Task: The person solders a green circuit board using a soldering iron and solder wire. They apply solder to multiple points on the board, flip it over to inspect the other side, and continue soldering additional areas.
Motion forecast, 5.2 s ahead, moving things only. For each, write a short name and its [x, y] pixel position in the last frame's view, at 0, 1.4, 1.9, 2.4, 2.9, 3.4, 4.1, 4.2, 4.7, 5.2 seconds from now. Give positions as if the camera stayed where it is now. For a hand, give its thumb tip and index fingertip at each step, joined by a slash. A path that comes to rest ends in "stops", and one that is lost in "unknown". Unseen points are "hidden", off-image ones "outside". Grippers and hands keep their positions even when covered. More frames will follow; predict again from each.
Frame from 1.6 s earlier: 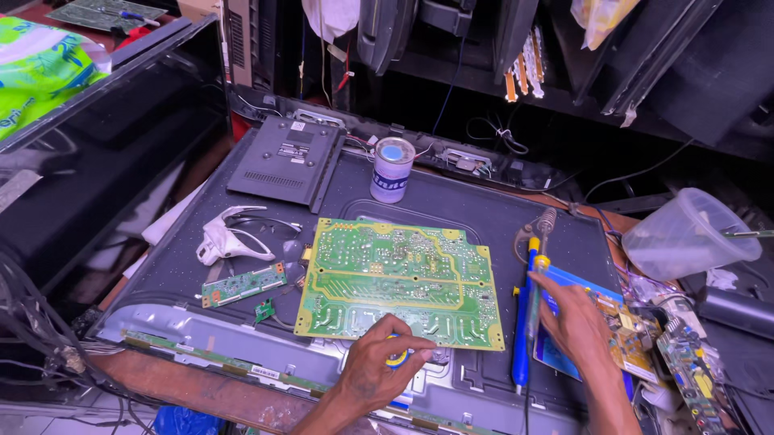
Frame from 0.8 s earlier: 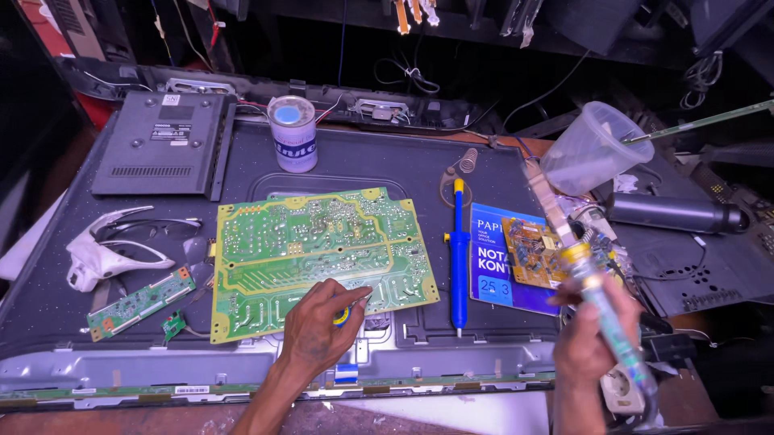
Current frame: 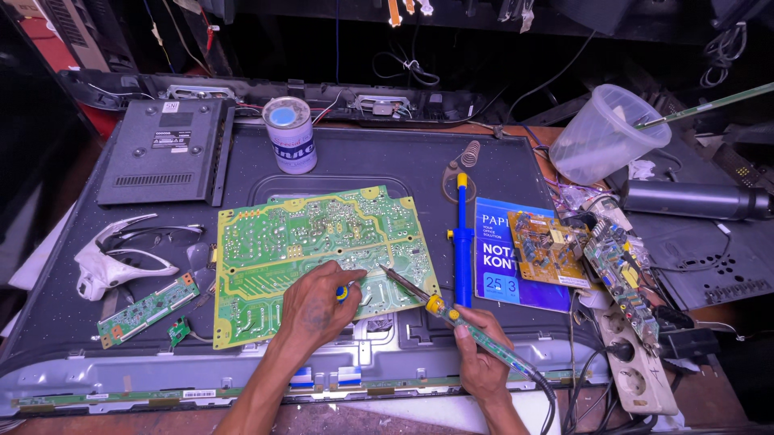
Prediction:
soldering iron with yellow collar: [440, 309] [438, 308] [436, 309] [430, 313] [431, 313] [431, 315] [449, 276] [443, 270] [435, 275] [436, 279]
blue and yellow solder wire spool: [341, 292] [351, 286] [354, 283] [353, 283] [354, 282] [351, 278] [393, 379] [396, 373] [403, 343] [402, 330]
large green circuit board: [324, 265] [324, 265] [324, 265] [324, 265] [324, 265] [324, 265] [324, 265] [324, 265] [291, 270] [293, 268]
left hand: [354, 287]/[364, 274] [359, 284]/[367, 273] [360, 282]/[368, 271] [358, 281]/[366, 271] [359, 281]/[368, 271] [361, 275]/[367, 266] [409, 356]/[414, 342] [403, 345]/[407, 327] [392, 307]/[404, 306] [389, 297]/[403, 301]
right hand: [460, 329]/[458, 310] [456, 328]/[454, 309] [453, 332]/[451, 312] [445, 337]/[443, 319] [446, 338]/[444, 319] [446, 339]/[445, 320] [466, 306]/[469, 283] [457, 299]/[460, 276] [452, 302]/[455, 278] [453, 308]/[456, 283]

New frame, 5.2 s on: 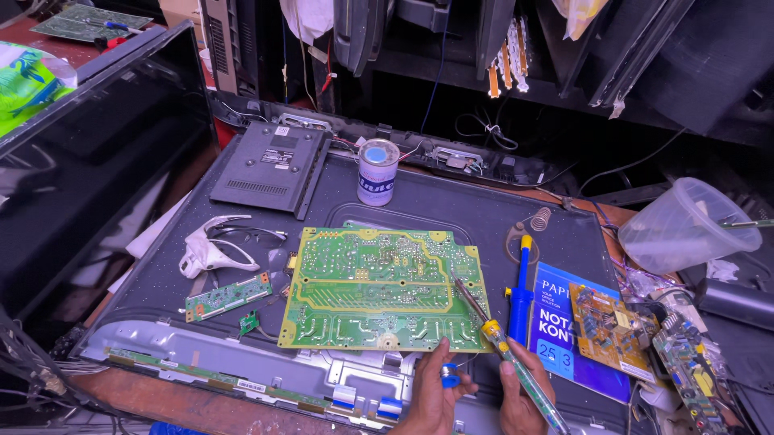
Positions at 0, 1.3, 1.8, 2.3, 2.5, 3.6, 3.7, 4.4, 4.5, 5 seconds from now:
soldering iron with yellow collar: [493, 332] [496, 340] [495, 360] [502, 357] [501, 358] [497, 359] [502, 357] [506, 354] stops
blue and yellow solder wire spool: [450, 376] [453, 367] [450, 368] [443, 367] [442, 367] [442, 368] [442, 366] [441, 370] [441, 369] [441, 412]
left hand: [444, 339]/[454, 347] [455, 337]/[451, 349] [455, 341]/[461, 350] [433, 334]/[436, 333] [434, 334]/[437, 333] [435, 336]/[438, 333] [435, 336]/[438, 333] [432, 336]/[435, 336] [429, 337]/[436, 335] [439, 377]/[450, 369]
right hand: [507, 365]/[512, 341] [508, 370]/[514, 349] [514, 387]/[515, 374] [524, 384]/[516, 363] [525, 382]/[515, 363] [521, 381]/[511, 365] [527, 383]/[516, 363] [530, 381]/[525, 358] [530, 380]/[528, 358] [532, 386]/[536, 362]

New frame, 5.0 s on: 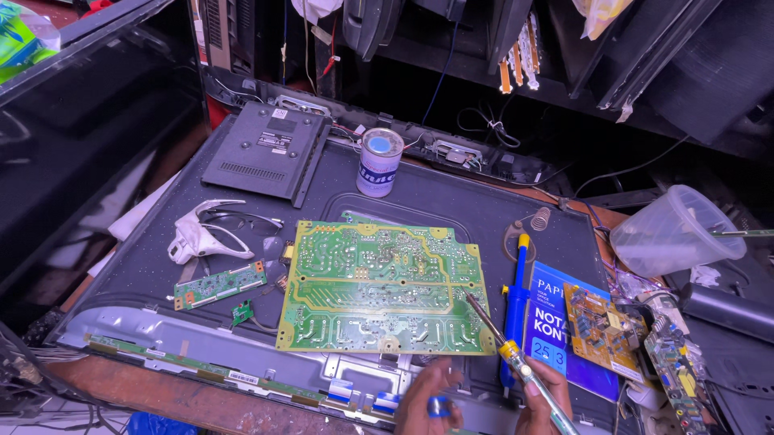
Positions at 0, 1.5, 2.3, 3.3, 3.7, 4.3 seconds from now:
soldering iron with yellow collar: [512, 353] [488, 351] [498, 389] [478, 392] stops
blue and yellow solder wire spool: [439, 406] [427, 386] [383, 353] [397, 345] stops
left hand: [438, 372]/[448, 364] [463, 385]/[465, 376] [405, 342]/[408, 331] [413, 330]/[416, 324] stops
right hand: [531, 383]/[534, 360] [477, 381]/[484, 368] [505, 413]/[513, 401] [484, 414]/[489, 401] stops

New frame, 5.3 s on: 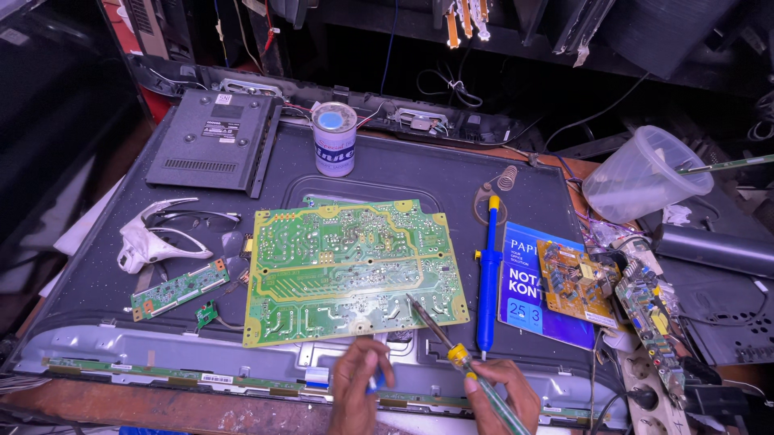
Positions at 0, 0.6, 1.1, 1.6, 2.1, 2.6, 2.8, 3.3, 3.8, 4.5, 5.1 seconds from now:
soldering iron with yellow collar: [461, 358] [462, 347] [465, 349] [459, 348] [459, 351] [458, 351] [456, 354] [453, 361] [452, 360] [479, 352] [474, 340]
blue and yellow solder wire spool: [376, 379] [394, 356] [392, 345] [393, 344] [393, 345] [393, 343] [392, 344] [392, 345] [392, 344] [390, 353] [373, 321]
left hand: [375, 355]/[388, 355] [380, 322]/[393, 322] [387, 315]/[399, 317] [387, 314]/[396, 316] [387, 316]/[398, 316] [388, 315]/[397, 317] [387, 316]/[397, 317] [386, 314]/[397, 317] [387, 315]/[397, 314] [385, 320]/[386, 331] [396, 313]/[398, 305]
right hand: [468, 379]/[473, 368] [472, 366]/[473, 354] [479, 361]/[480, 357] [472, 363]/[473, 357] [473, 368]/[473, 360] [472, 368]/[473, 360] [470, 371]/[469, 363] [465, 381]/[463, 374] [464, 378]/[463, 369] [492, 373]/[493, 361] [484, 360]/[485, 347]

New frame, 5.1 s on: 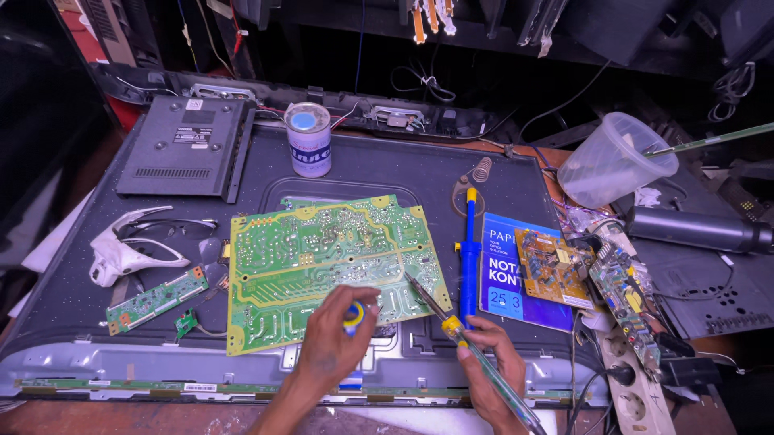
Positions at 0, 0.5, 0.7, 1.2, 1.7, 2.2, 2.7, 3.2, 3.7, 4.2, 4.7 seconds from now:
soldering iron with yellow collar: [453, 329] [446, 324] [446, 324] [448, 324] [446, 324] [445, 324] [446, 326] [458, 323] [438, 324] [458, 316] [467, 321]
blue and yellow solder wire spool: [352, 317] [372, 284] [374, 283] [374, 285] [376, 286] [370, 283] [378, 287] [373, 312] [382, 368] hidden hidden
left hand: [373, 308]/[376, 299] [381, 277]/[388, 259] [383, 277]/[390, 258] [385, 279]/[390, 260] [384, 278]/[393, 261] [380, 274]/[385, 256] [385, 281]/[393, 260] [389, 304]/[395, 284] [411, 364]/[413, 347] [412, 346]/[386, 283] [415, 343]/[388, 295]
right hand: [464, 348]/[465, 335] [455, 343]/[457, 333] [456, 342]/[457, 332] [458, 342]/[459, 332] [457, 342]/[458, 332] [454, 341]/[456, 332] [455, 344]/[457, 334] [465, 345]/[467, 333] [432, 356]/[427, 345] [451, 346]/[452, 329] [461, 352]/[463, 334]

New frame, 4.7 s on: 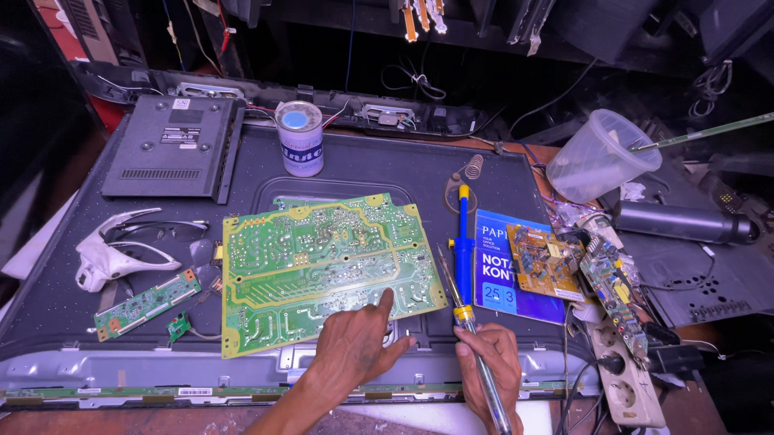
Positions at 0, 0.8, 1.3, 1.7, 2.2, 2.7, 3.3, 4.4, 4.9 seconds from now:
soldering iron with yellow collar: [464, 317] [476, 326] [460, 349] stops
left hand: [413, 340]/[385, 292] [432, 329]/[406, 291] [398, 288]/[400, 283] [401, 289]/[400, 286] [402, 291]/[404, 287] [405, 292]/[406, 288] [394, 298]/[403, 289] [381, 299]/[388, 288] [387, 302]/[395, 290]
right hand: [459, 347]/[460, 329] [474, 356]/[474, 339] [470, 369]/[470, 354] stops

